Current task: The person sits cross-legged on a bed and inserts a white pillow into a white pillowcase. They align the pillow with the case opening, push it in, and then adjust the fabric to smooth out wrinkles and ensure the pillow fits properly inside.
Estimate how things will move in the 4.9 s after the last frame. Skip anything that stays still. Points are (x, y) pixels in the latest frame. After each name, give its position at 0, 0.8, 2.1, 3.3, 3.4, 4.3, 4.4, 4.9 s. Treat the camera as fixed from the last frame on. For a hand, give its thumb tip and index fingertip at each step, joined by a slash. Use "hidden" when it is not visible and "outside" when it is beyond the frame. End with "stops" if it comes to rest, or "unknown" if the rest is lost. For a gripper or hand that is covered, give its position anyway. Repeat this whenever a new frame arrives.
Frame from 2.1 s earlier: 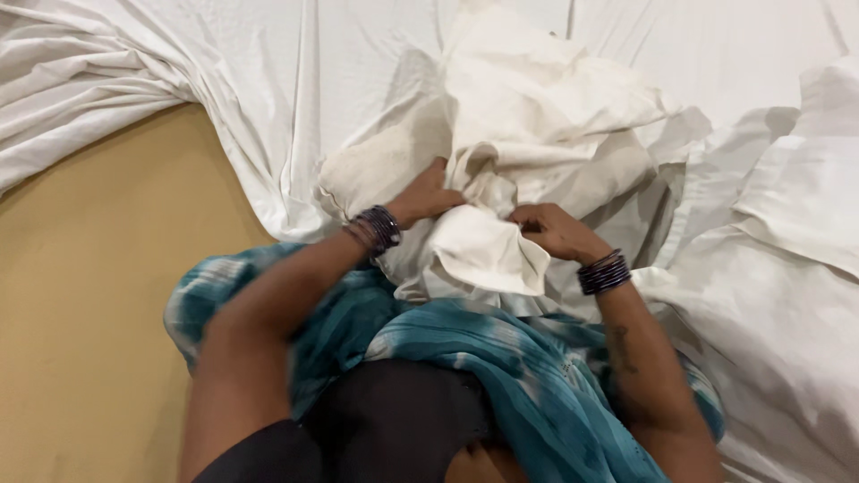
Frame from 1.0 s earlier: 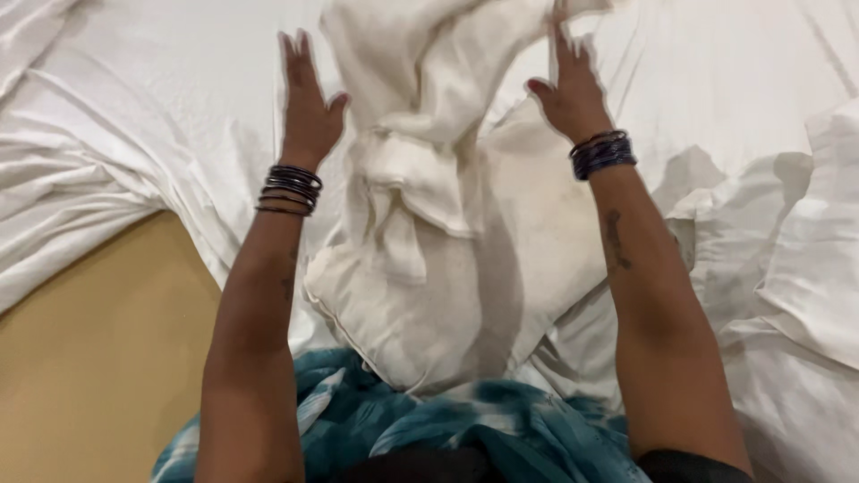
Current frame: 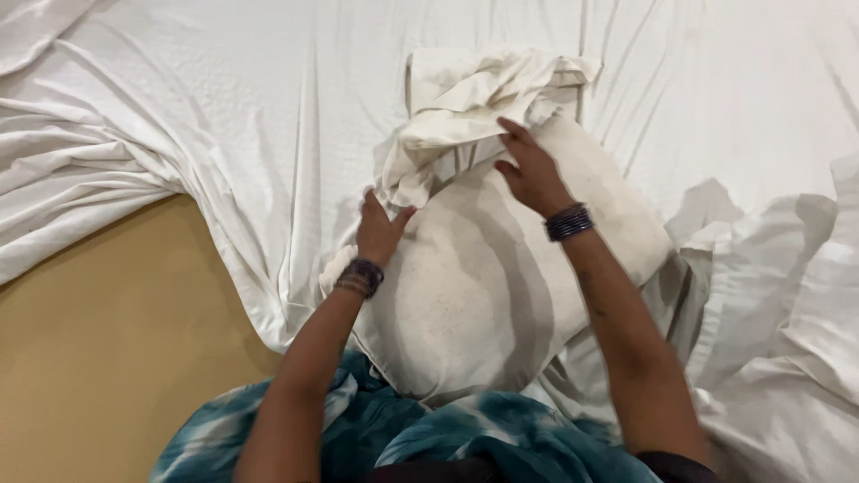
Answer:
off-white pillow: (494, 262) (494, 262) (573, 342) (499, 327) (496, 329) (473, 321) stops
white pillowcase: (476, 105) (498, 200) (572, 364) stops
left hand: (416, 212)/(377, 188) (359, 260)/(366, 258) (463, 395)/(439, 386) (462, 367)/(425, 358) (451, 346)/(416, 365) (436, 347)/(403, 353) (434, 348)/(402, 355) (437, 355)/(409, 338)
right hand: (497, 164)/(500, 141) (574, 292)/(591, 253) (734, 403)/(735, 368) (617, 401)/(614, 357) (620, 437)/(608, 381) (516, 482)/(517, 434) (514, 480)/(519, 437) (539, 412)/(537, 403)

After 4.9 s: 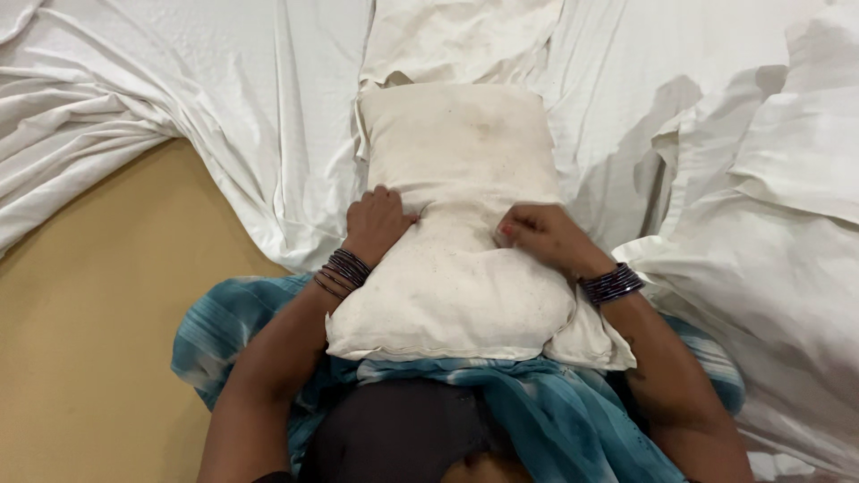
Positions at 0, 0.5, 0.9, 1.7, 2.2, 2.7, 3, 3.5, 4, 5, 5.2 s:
off-white pillow: (462, 228) (469, 225) (466, 235) (454, 239) (453, 238) (454, 238) (456, 241) (456, 242) (456, 239) (461, 246) (472, 253)
left hand: (418, 216)/(394, 209) (423, 193)/(376, 178) (422, 209)/(383, 187) (388, 180)/(359, 196) (390, 194)/(349, 185) (407, 202)/(355, 185) (404, 211)/(363, 184) (398, 214)/(365, 182) (399, 214)/(366, 184) (406, 217)/(377, 188) (412, 238)/(394, 218)
right hand: (505, 231)/(505, 230) (533, 198)/(558, 190) (529, 203)/(535, 174) (517, 221)/(523, 204) (537, 197)/(544, 194) (516, 217)/(529, 194) (513, 220)/(527, 190) (512, 220)/(518, 186) (515, 221)/(522, 195) (519, 201)/(536, 182) (523, 203)/(536, 185)

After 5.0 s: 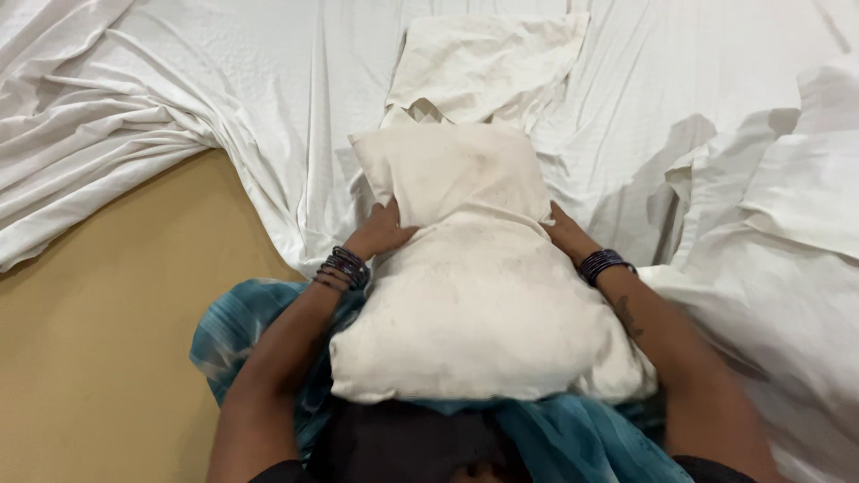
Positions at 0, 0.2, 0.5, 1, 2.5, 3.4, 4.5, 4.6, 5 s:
white pillowcase: (483, 70) (483, 70) (483, 70) (483, 70) (469, 47) (500, 46) (483, 96) (480, 97) (474, 101)
left hand: (420, 230)/(394, 200) (425, 250)/(408, 230) (409, 259)/(388, 248) (433, 171)/(429, 150) (433, 110)/(432, 97) (509, 52)/(503, 59) (451, 182)/(455, 176) (435, 160)/(439, 154) (376, 141)/(380, 126)
right hand: (532, 221)/(550, 202) (537, 222)/(551, 205) (522, 217)/(550, 198) (517, 222)/(532, 197) (523, 216)/(540, 199) (501, 201)/(504, 176) (468, 196)/(476, 193) (470, 202)/(475, 197) (474, 214)/(483, 175)

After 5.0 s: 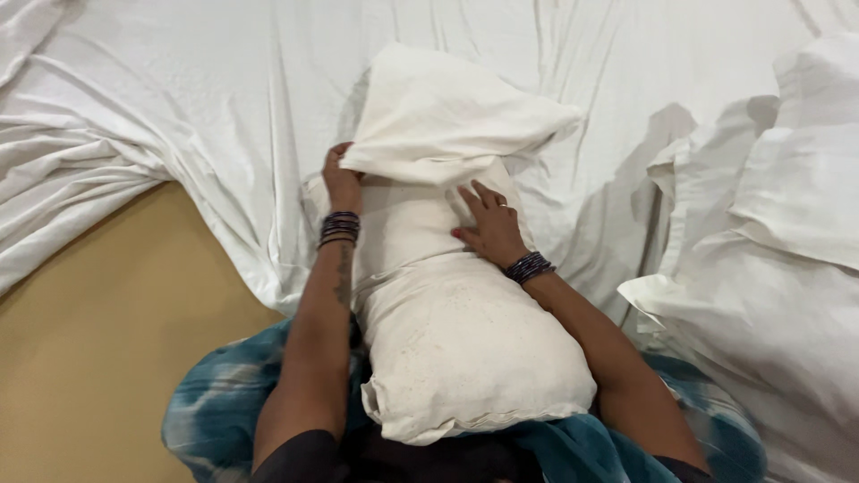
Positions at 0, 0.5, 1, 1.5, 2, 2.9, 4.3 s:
off-white pillow: (456, 295) (451, 299) (449, 292) (450, 294) (452, 278) (453, 284) (446, 322)
white pillowcase: (450, 118) (448, 121) (430, 111) (431, 115) (430, 119) (445, 143) (427, 151)
left hand: (350, 160)/(353, 144) (364, 167)/(368, 164) (337, 156)/(339, 144) (330, 180)/(330, 169) (331, 161)/(328, 157) (380, 221)/(367, 226) (450, 145)/(439, 145)
right hand: (456, 232)/(463, 193) (449, 209)/(463, 184) (478, 207)/(484, 186) (495, 203)/(500, 188) (501, 211)/(504, 209) (517, 207)/(526, 219) (436, 239)/(440, 210)

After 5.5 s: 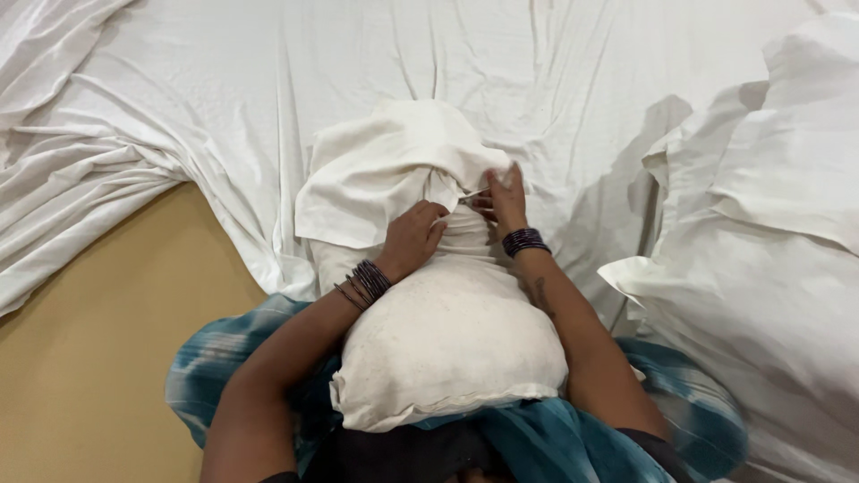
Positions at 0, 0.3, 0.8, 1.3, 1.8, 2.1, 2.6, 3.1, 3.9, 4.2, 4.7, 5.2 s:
off-white pillow: (450, 302) (449, 304) (446, 293) (441, 287) (448, 274) (468, 267) (451, 273) (439, 266) (462, 283) (470, 273) (454, 287) (463, 284)
white pillowcase: (400, 168) (394, 163) (419, 154) (423, 159) (430, 143) (460, 135) (445, 140) (443, 130) (446, 105) (449, 97) (440, 124) (420, 113)
left hand: (443, 223)/(443, 215) (446, 233)/(447, 220) (427, 221)/(442, 206) (319, 201)/(297, 187) (324, 170)/(328, 172) (363, 177)/(359, 179) (356, 154)/(363, 161) (363, 148)/(367, 151) (390, 124)/(379, 111) (391, 101)/(392, 101) (365, 125)/(367, 117) (365, 115)/(380, 119)
right hand: (486, 178)/(489, 174) (528, 82)/(523, 70) (480, 177)/(491, 151) (460, 201)/(479, 186) (494, 188)/(499, 186) (540, 175)/(543, 170) (436, 201)/(433, 186) (387, 237)/(382, 214) (458, 194)/(457, 189) (466, 196)/(469, 184) (408, 212)/(422, 207) (401, 141)/(404, 117)

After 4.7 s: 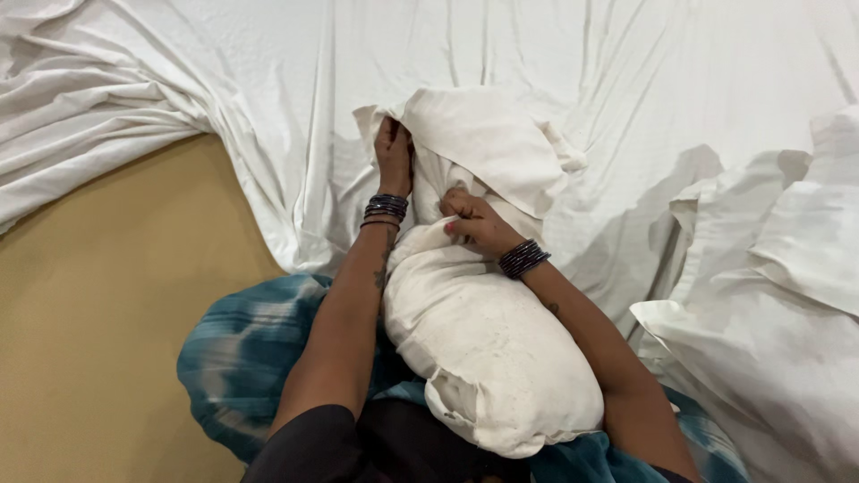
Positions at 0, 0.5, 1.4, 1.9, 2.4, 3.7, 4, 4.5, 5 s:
off-white pillow: (483, 309) (486, 306) (502, 302) (491, 299) (480, 305) (464, 334) (468, 335) (464, 321) (468, 318)
white pillowcase: (481, 141) (474, 128) (437, 161) (472, 158) (458, 162) (456, 151) (449, 155) (459, 185) (456, 166)
left hand: (406, 127)/(409, 119) (410, 117)/(423, 124) (490, 173)/(463, 140) (434, 167)/(431, 159) (393, 201)/(389, 205) (478, 169)/(480, 151) (476, 152)/(474, 147) (514, 266)/(517, 256) (465, 190)/(453, 159)
right hand: (448, 226)/(462, 223) (459, 155)/(468, 132) (474, 106)/(475, 108) (436, 205)/(448, 181) (451, 258)/(442, 230) (471, 227)/(489, 210) (468, 233)/(486, 205) (467, 248)/(467, 229) (490, 215)/(500, 199)

